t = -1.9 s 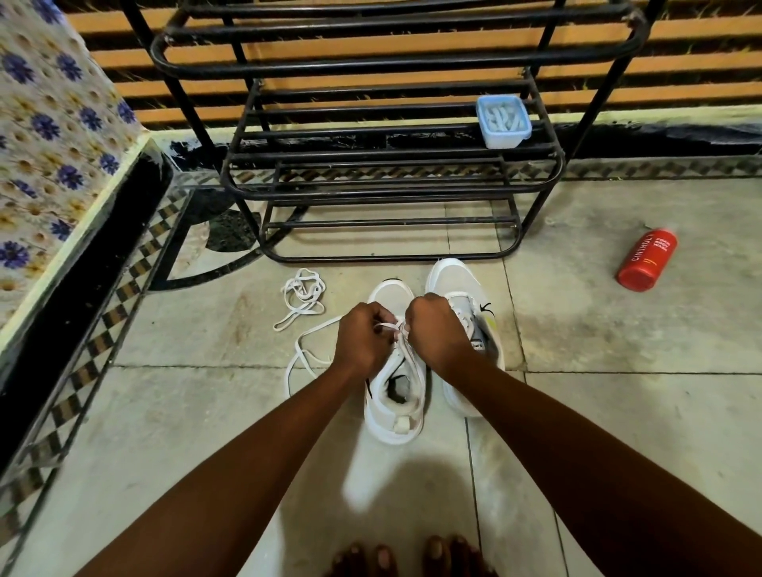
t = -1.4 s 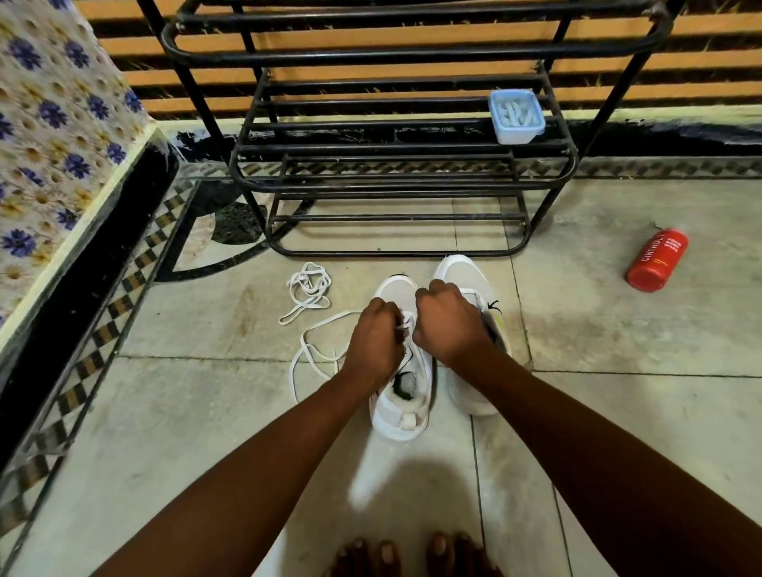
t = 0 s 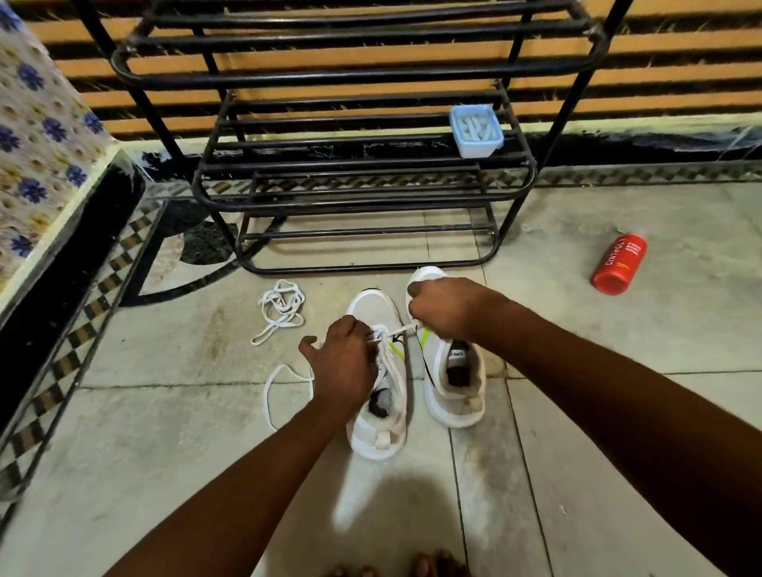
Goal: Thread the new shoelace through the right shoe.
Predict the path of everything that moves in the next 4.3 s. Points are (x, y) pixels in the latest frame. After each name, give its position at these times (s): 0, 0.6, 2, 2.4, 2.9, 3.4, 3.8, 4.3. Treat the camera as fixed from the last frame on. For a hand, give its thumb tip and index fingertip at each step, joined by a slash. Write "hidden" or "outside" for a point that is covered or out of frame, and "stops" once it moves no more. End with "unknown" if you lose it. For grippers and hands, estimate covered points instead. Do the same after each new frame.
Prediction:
white shoelace: (391, 333) (393, 332) (393, 337) (409, 329) (403, 250) (384, 264) (402, 287) (379, 299)
left hand: (362, 361)/(369, 341) (363, 351)/(369, 337) (368, 345)/(366, 336) (364, 338)/(373, 322) (384, 259)/(383, 251) (360, 257)/(354, 255) (396, 262)/(398, 259) (356, 328)/(346, 307)
right hand: (435, 313)/(428, 313) (440, 258)/(439, 276) (427, 331)/(419, 321) (421, 303)/(415, 310) (452, 252)/(453, 262) (496, 323)/(492, 326) (466, 312)/(464, 320) (416, 326)/(424, 327)

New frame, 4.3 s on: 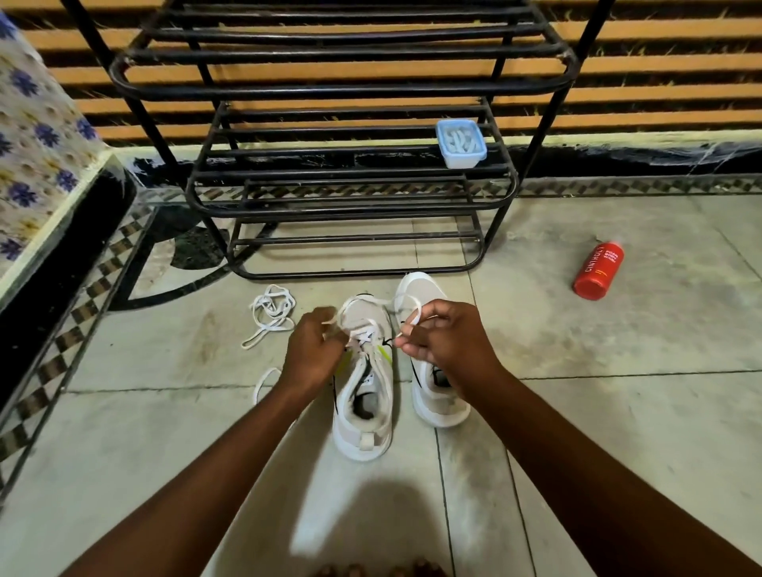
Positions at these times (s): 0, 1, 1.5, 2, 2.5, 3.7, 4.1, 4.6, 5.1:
white shoelace: (368, 302) (345, 324) (339, 336) (348, 330) (355, 334) (336, 332) (332, 326) (350, 339) (343, 345)
left hand: (346, 331)/(337, 310) (336, 370)/(353, 355) (341, 369)/(354, 355) (346, 366)/(350, 349) (339, 351)/(346, 355) (306, 312)/(316, 308) (302, 294)/(307, 303) (337, 343)/(329, 348) (325, 313)/(321, 335)
right hand: (404, 328)/(411, 329) (361, 342)/(358, 343) (354, 348)/(353, 349) (363, 344)/(362, 344) (364, 353)/(370, 335) (380, 381)/(373, 361) (388, 386)/(375, 363) (384, 382)/(374, 358) (391, 384)/(375, 358)

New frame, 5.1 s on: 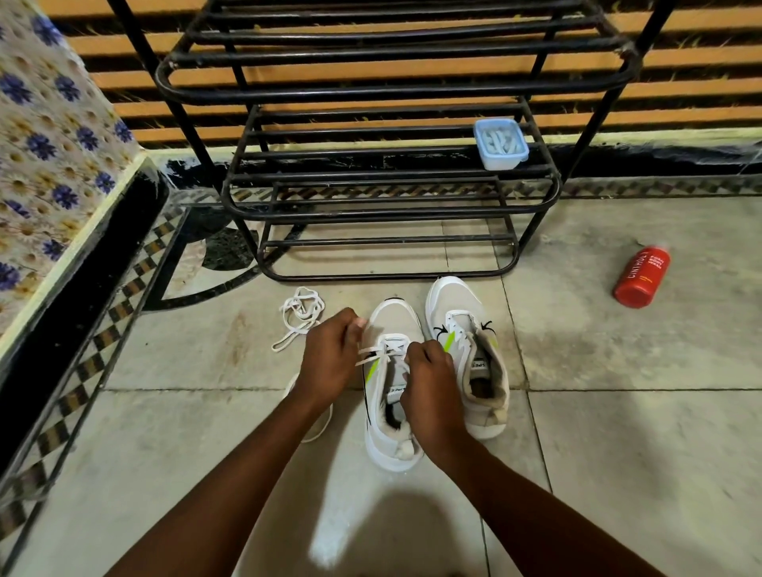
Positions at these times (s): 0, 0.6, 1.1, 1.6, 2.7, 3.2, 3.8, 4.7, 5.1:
white sneaker with neon stripes: (391, 384) (390, 386) (394, 391) (394, 397) (394, 397) (395, 392) (403, 389) stops
white shoelace: (376, 351) (391, 344) (381, 336) (390, 297) (391, 314) (375, 339) (386, 348) stops
left hand: (358, 319)/(354, 341) (379, 335)/(379, 339) (376, 302)/(377, 304) (388, 279)/(386, 283) (334, 368)/(338, 374) (380, 354)/(374, 355) (398, 357)/(391, 362) (397, 358)/(388, 359) (400, 359)/(393, 353)
right hand: (424, 393)/(408, 365) (400, 374)/(410, 352) (422, 367)/(421, 339) (389, 310)/(391, 321) (443, 270)/(437, 280) (397, 360)/(404, 337) (423, 370)/(419, 350) stops

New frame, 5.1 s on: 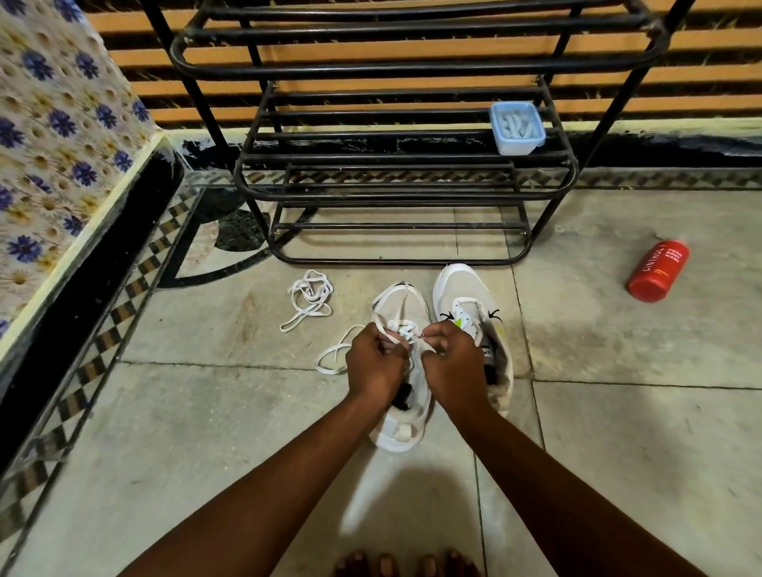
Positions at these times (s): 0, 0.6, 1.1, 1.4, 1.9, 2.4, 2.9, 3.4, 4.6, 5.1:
white shoelace: (391, 333) (396, 335) (396, 333) (398, 328) (400, 329) (419, 328) (409, 338) (416, 337) (443, 291) (428, 270)
left hand: (405, 343)/(398, 338) (409, 345)/(409, 344) (403, 345)/(402, 342) (401, 343)/(409, 342) (403, 351)/(406, 346) (401, 361)/(397, 342) (401, 367)/(388, 355) (405, 358)/(396, 346) (438, 307)/(437, 290) (397, 268)/(408, 272)
right hand: (431, 357)/(423, 336) (428, 359)/(422, 338) (417, 340)/(419, 334) (425, 344)/(417, 337) (425, 335)/(421, 336) (472, 294)/(461, 280) (468, 342)/(460, 342) (455, 302)/(451, 301) (464, 275)/(470, 272) (493, 286)/(487, 302)

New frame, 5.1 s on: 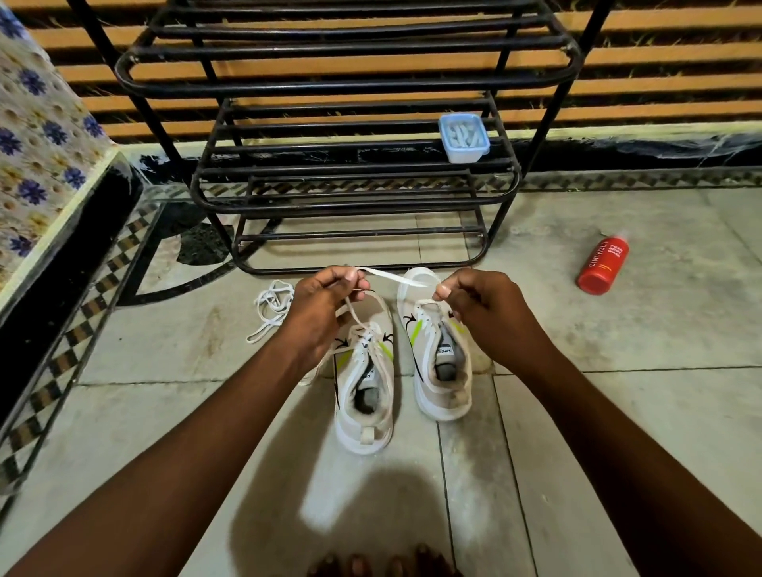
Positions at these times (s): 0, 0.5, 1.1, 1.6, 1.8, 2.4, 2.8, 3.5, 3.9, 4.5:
white shoelace: (383, 275) (397, 286) (389, 315) (365, 329) (358, 329) (354, 335) (355, 335) (360, 336) (329, 330) (327, 342)
left hand: (356, 274)/(365, 277) (359, 267)/(367, 267) (365, 370)/(365, 344) (341, 367)/(348, 361) (340, 372)/(348, 364) (347, 367)/(353, 353) (351, 364)/(356, 347) (350, 352)/(354, 351) (264, 284)/(270, 282) (286, 278)/(290, 298)
right hand: (444, 287)/(439, 302) (484, 344)/(486, 352) (419, 340)/(424, 339) (368, 340)/(377, 337) (357, 342)/(362, 341) (353, 347)/(363, 342) (361, 346)/(363, 345) (368, 368)/(373, 358) (379, 375)/(372, 369) (384, 370)/(380, 371)

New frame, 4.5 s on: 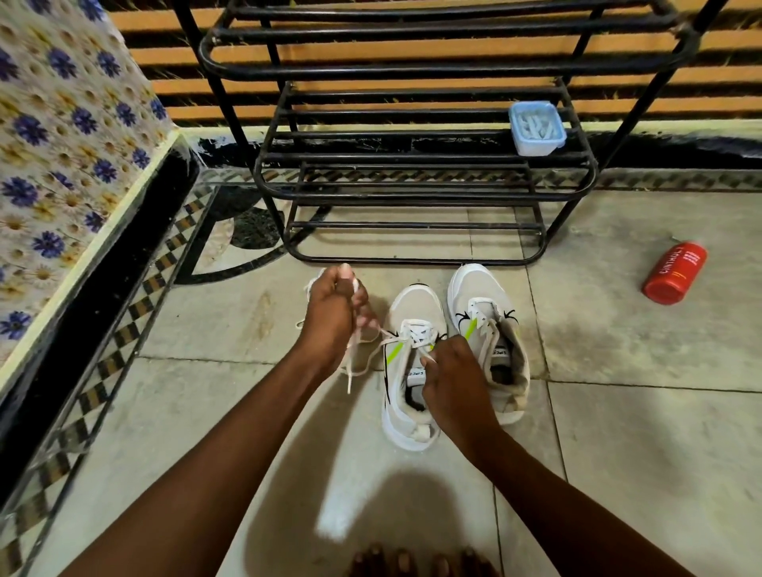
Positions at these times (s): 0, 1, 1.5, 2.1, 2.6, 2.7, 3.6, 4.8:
white sneaker with neon stripes: (411, 368) (413, 368) (414, 368) (417, 368) (417, 368) (417, 368) (425, 368) (428, 371)
white shoelace: (385, 335) (405, 339) (407, 337) (407, 284) (391, 315) (390, 315) (418, 330) (423, 333)
left hand: (347, 268)/(351, 288) (381, 350)/(396, 343) (385, 330)/(387, 333) (390, 277)/(394, 281) (319, 348)/(328, 349) (318, 350)/(324, 351) (419, 347)/(425, 347) (415, 351)/(420, 353)
right hand: (436, 367)/(432, 368) (435, 373)/(437, 361) (434, 369)/(435, 359) (419, 287)/(433, 257) (455, 289)/(455, 285) (450, 287)/(451, 290) (450, 359)/(444, 339) (453, 349)/(445, 336)

